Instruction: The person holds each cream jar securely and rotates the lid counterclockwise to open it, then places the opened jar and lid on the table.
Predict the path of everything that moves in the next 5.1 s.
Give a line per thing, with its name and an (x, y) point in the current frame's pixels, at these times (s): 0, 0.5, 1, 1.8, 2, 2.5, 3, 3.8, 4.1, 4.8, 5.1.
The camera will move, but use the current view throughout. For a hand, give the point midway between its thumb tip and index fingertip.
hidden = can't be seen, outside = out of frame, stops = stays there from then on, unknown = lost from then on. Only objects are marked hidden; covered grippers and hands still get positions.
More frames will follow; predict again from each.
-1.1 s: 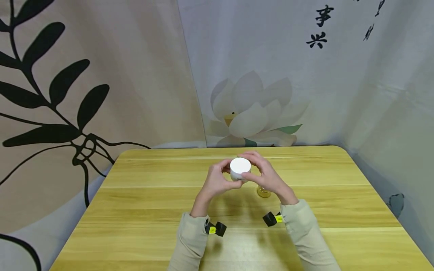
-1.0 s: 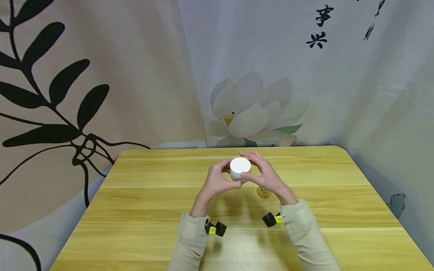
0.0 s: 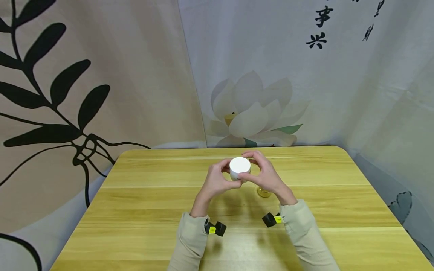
white jar lid: (239, 166) (239, 165) (239, 165) (239, 165) (239, 165) (239, 164) (239, 165) (246, 160) (254, 161) (271, 169) (277, 172)
frosted cream jar: (238, 175) (238, 175) (238, 175) (238, 175) (237, 175) (238, 175) (238, 175) (235, 172) (233, 171) (221, 173) (219, 174)
left hand: (236, 171) (235, 171) (235, 171) (235, 171) (235, 171) (235, 171) (235, 171) (232, 172) (229, 172) (218, 175) (216, 176)
right hand: (236, 167) (236, 166) (236, 164) (234, 166) (233, 167) (235, 166) (234, 166) (242, 162) (249, 162) (265, 168) (273, 172)

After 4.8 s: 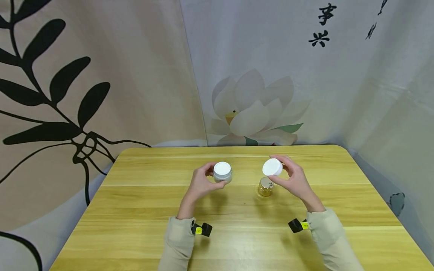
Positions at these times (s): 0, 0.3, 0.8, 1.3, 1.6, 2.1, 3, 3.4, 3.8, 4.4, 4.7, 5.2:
white jar lid: (273, 168) (279, 171) (285, 176) (290, 183) (291, 188) (292, 197) (292, 205) stops
frosted cream jar: (222, 172) (220, 173) (219, 173) (218, 173) (218, 174) (216, 174) (215, 174) (214, 174) (209, 176) (203, 184) (202, 187) (201, 188)
left hand: (219, 174) (217, 175) (216, 175) (215, 175) (215, 175) (213, 176) (212, 176) (211, 176) (206, 178) (200, 185) (198, 188) (198, 190)
right hand: (266, 167) (274, 171) (280, 176) (282, 183) (283, 188) (283, 196) (281, 205) stops

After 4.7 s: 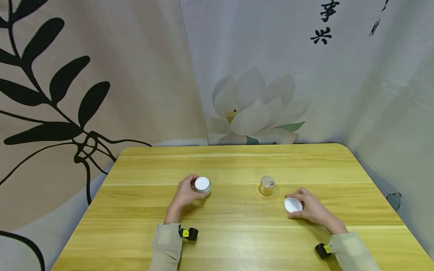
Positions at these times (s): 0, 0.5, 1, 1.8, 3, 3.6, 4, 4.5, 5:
gold jar lid: (268, 181) (268, 181) (268, 181) (268, 181) (268, 182) (267, 181) (260, 179) (252, 172) (250, 164)
gold cream jar: (267, 188) (267, 188) (267, 188) (267, 188) (266, 188) (265, 187) (258, 185) (251, 178) (250, 172)
left hand: (199, 187) (199, 189) (198, 190) (224, 175) (263, 186) (262, 186) (256, 184) (248, 178) (246, 171)
right hand: (282, 206) (282, 206) (282, 206) (283, 205) (284, 205) (284, 205) (283, 205) (281, 203) (272, 181)

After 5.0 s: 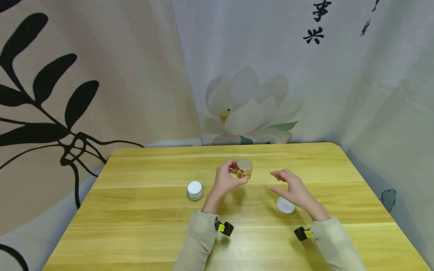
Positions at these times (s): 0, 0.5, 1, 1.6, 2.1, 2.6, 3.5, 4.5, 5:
gold jar lid: (244, 165) (245, 158) (244, 153) (243, 155) stops
gold cream jar: (243, 172) (244, 167) stops
left hand: (240, 171) (241, 165) stops
right hand: (266, 181) (251, 161) (238, 156) stops

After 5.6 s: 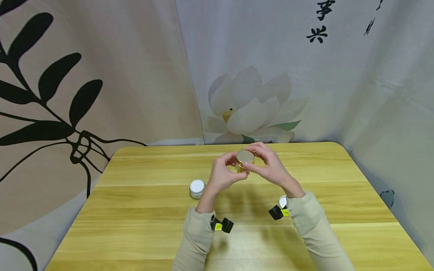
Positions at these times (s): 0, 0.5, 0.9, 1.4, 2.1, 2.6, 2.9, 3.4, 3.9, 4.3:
gold jar lid: (245, 157) (244, 156) (244, 156) (253, 154) (265, 164) (269, 168) (270, 171) (266, 181) (264, 192) (264, 196)
left hand: (242, 164) (241, 164) (241, 165) (237, 164) (231, 164) stops
right hand: (240, 158) (239, 158) (239, 160) (248, 156) (258, 164) (264, 170) (264, 172) (259, 182) (257, 193) (257, 196)

